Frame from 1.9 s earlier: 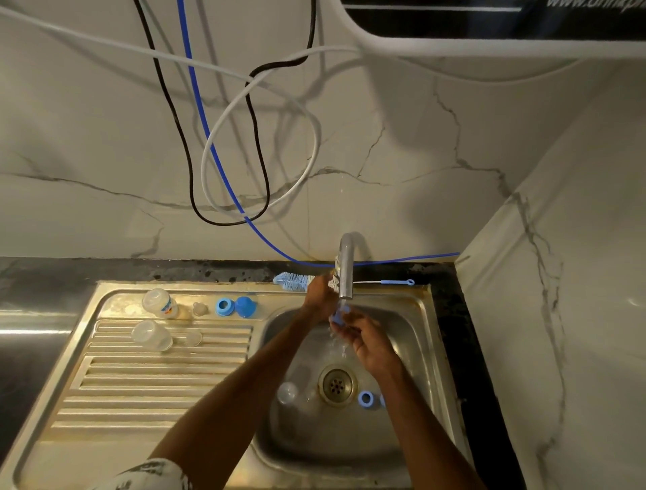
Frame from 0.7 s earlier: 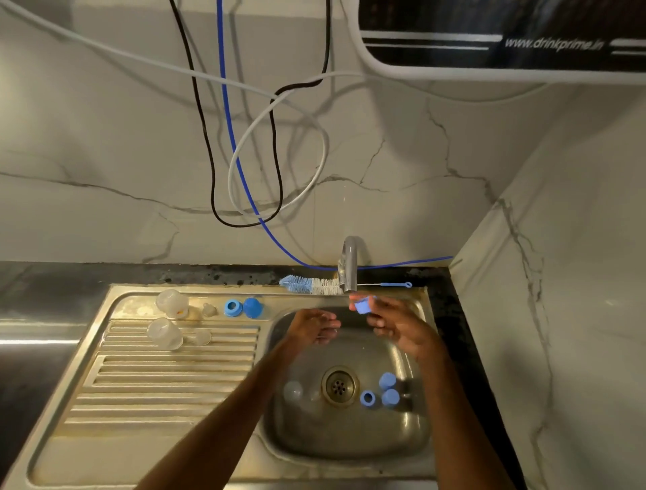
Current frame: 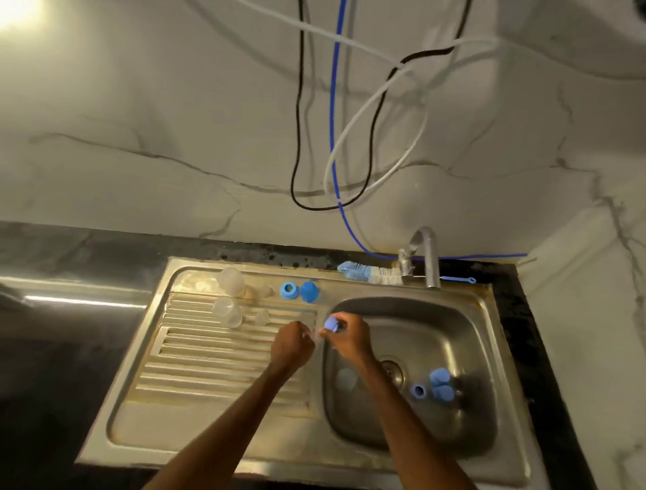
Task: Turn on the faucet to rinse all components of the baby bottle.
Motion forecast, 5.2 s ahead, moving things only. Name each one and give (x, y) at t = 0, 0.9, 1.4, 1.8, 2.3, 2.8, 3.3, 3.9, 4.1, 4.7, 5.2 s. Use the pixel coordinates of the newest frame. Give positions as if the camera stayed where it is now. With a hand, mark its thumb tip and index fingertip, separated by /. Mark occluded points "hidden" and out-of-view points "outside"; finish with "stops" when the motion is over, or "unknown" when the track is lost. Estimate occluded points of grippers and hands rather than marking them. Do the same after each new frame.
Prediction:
periwinkle bottle collar ring: (331, 324) (285, 315) stops
periwinkle bottle cap: (439, 377) (439, 377) (439, 377) (438, 372) (438, 366) (433, 338) (418, 307) (414, 305) (413, 311) (413, 315) (413, 308)
left hand: (306, 339)/(306, 339) (271, 343)/(276, 341) (344, 339)/(340, 340) (392, 356)/(395, 346) (403, 364)/(403, 359) (407, 305)/(422, 283) (383, 309)/(396, 285) (373, 319)/(378, 294) (374, 323)/(384, 304) (408, 306)/(417, 311) (417, 300)/(415, 299)
right hand: (321, 337)/(329, 334) (277, 322)/(290, 311) (349, 332)/(355, 319) (436, 373)/(443, 363) (438, 370)/(443, 365) (429, 349)/(435, 335) (410, 315)/(415, 300) (404, 311)/(411, 295) (403, 318)/(411, 301) (406, 317)/(411, 307) (420, 303)/(407, 307)

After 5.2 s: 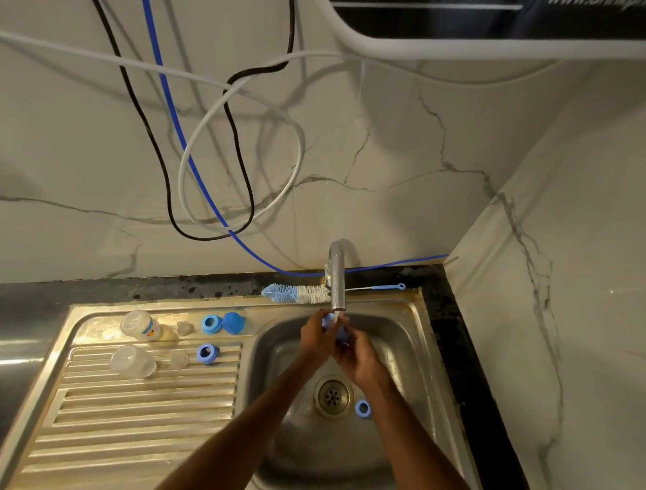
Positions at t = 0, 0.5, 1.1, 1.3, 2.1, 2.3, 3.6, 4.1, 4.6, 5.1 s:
periwinkle bottle cap: (335, 327) (332, 325) (332, 321) (334, 323) (334, 323) (339, 326) (328, 343) (268, 348) (227, 351) (225, 350)
left hand: (339, 319)/(338, 318) (338, 325)/(341, 326) (326, 347)/(324, 335) (331, 346)/(328, 330) (338, 319)/(343, 325) (330, 322)/(334, 324) (313, 349)/(325, 340) (238, 367)/(240, 362) (206, 392)/(215, 386) (206, 392)/(216, 384)
right hand: (341, 322)/(330, 327) (335, 323)/(331, 323) (321, 330)/(331, 313) (324, 328)/(334, 312) (337, 321)/(323, 323) (344, 318)/(336, 319) (324, 329)/(332, 340) (263, 359)/(276, 344) (226, 367)/(231, 344) (221, 363)/(229, 341)

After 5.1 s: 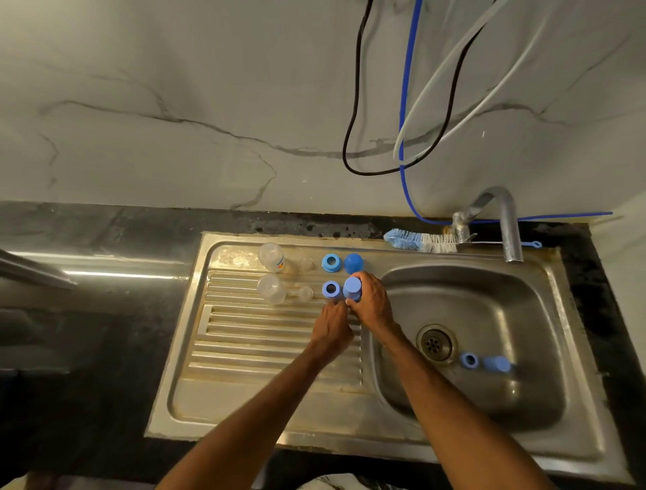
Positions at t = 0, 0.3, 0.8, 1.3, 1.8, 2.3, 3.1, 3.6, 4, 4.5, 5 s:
clear baby bottle: hidden hidden hidden (427, 343) (490, 304) (489, 293) (487, 289) (489, 280) (478, 290) (473, 291) (481, 285)
left hand: (339, 325)/(348, 319) (358, 323)/(357, 326) (408, 344)/(408, 330) (412, 323)/(413, 313) (472, 280)/(472, 243) (469, 256)/(474, 231) (440, 267)/(466, 236) (445, 266)/(467, 233) (446, 273)/(466, 237) (445, 270)/(466, 238) (453, 277)/(465, 239)
right hand: (346, 301)/(353, 281) (367, 307)/(375, 284) (397, 361)/(402, 341) (412, 329)/(418, 328) (484, 308)/(495, 296) (479, 287)/(477, 286) (476, 289)/(480, 270) (473, 289)/(483, 265) (465, 296)/(477, 270) (480, 278)/(462, 287) (470, 295)/(481, 272)

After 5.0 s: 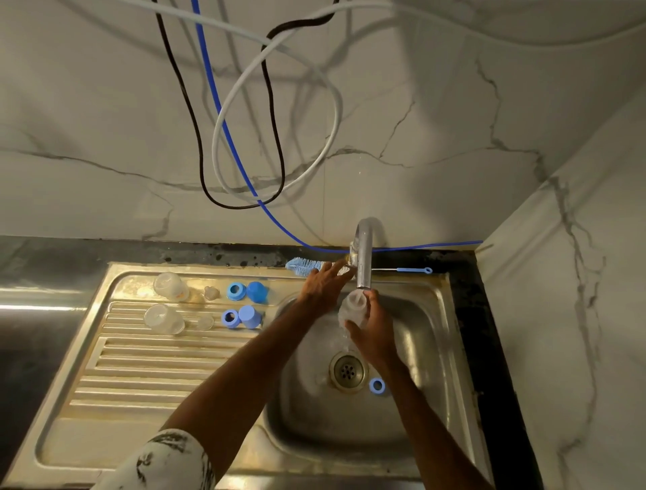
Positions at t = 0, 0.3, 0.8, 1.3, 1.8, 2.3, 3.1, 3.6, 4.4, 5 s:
left hand: (342, 303)/(354, 266) (344, 302)/(354, 268) (341, 298)/(355, 267) (337, 302)/(352, 269) (335, 298)/(351, 269) (345, 300)/(354, 268) (337, 302)/(355, 264) (364, 294)/(360, 299) (356, 295)/(346, 296) (351, 290)/(343, 293)
right hand: (347, 320)/(357, 297) (341, 319)/(355, 292) (347, 317)/(363, 289) (357, 306)/(346, 318) (364, 306)/(355, 309) (339, 315)/(353, 291) (358, 308)/(345, 320) (362, 301)/(354, 302) (360, 288)/(353, 305) (362, 296)/(359, 295)

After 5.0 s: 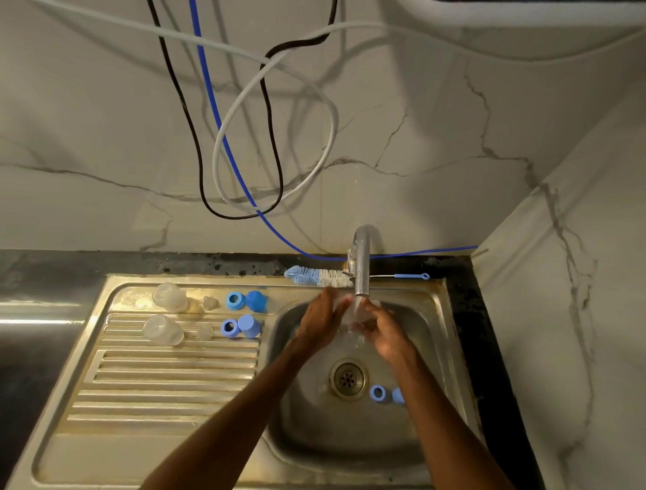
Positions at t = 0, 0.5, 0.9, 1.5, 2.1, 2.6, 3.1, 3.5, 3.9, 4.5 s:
clear baby bottle: (352, 313) (358, 314) (365, 325) (349, 329) (294, 348) (176, 364) (149, 360) stops
left hand: (350, 298)/(342, 300) (336, 292)/(344, 283) (365, 299)/(355, 279) (297, 360)/(306, 358) (204, 380)/(215, 382) (186, 385)/(178, 353) (168, 371)/(154, 351) (164, 372)/(146, 353) (169, 381)/(148, 358) (233, 400)/(238, 378)
right hand: (361, 303)/(358, 302) (367, 306)/(365, 304) (369, 308)/(365, 312) (343, 326)/(340, 326) (283, 350)/(301, 347) (163, 369)/(187, 350) (170, 383)/(190, 358) (186, 382)/(199, 363) (192, 380)/(205, 363) (266, 364)/(265, 349)

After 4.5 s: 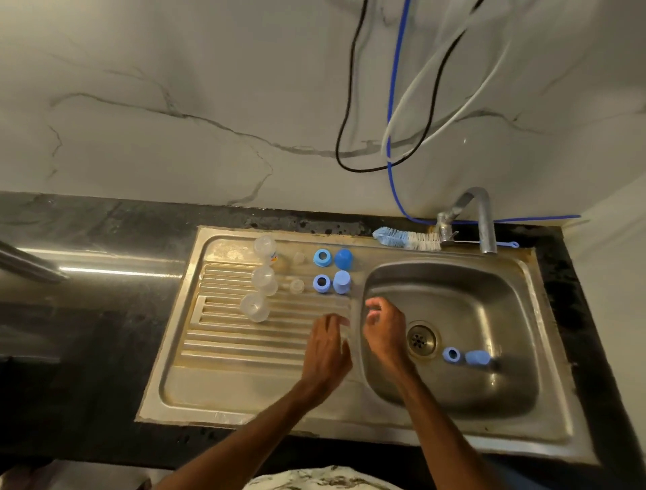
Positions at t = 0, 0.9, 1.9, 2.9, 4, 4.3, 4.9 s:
clear bottle nipple: (403, 338) (413, 327) (463, 281) (463, 271) (473, 269) (473, 269) (464, 265)
chrome faucet handle: (445, 228) (445, 228) (445, 228) (446, 234) (466, 225) stops
left hand: (343, 347)/(347, 327) (423, 310)/(422, 293) (428, 275)/(447, 248) (439, 256)/(444, 231) (476, 257)/(470, 269) (465, 262)/(468, 261) (458, 276)/(461, 278)
right hand: (369, 317)/(367, 303) (402, 333)/(407, 324) (456, 284)/(460, 267) (455, 277)/(460, 264) (476, 267)/(461, 268) (477, 264)/(470, 263) (454, 265)/(466, 266)

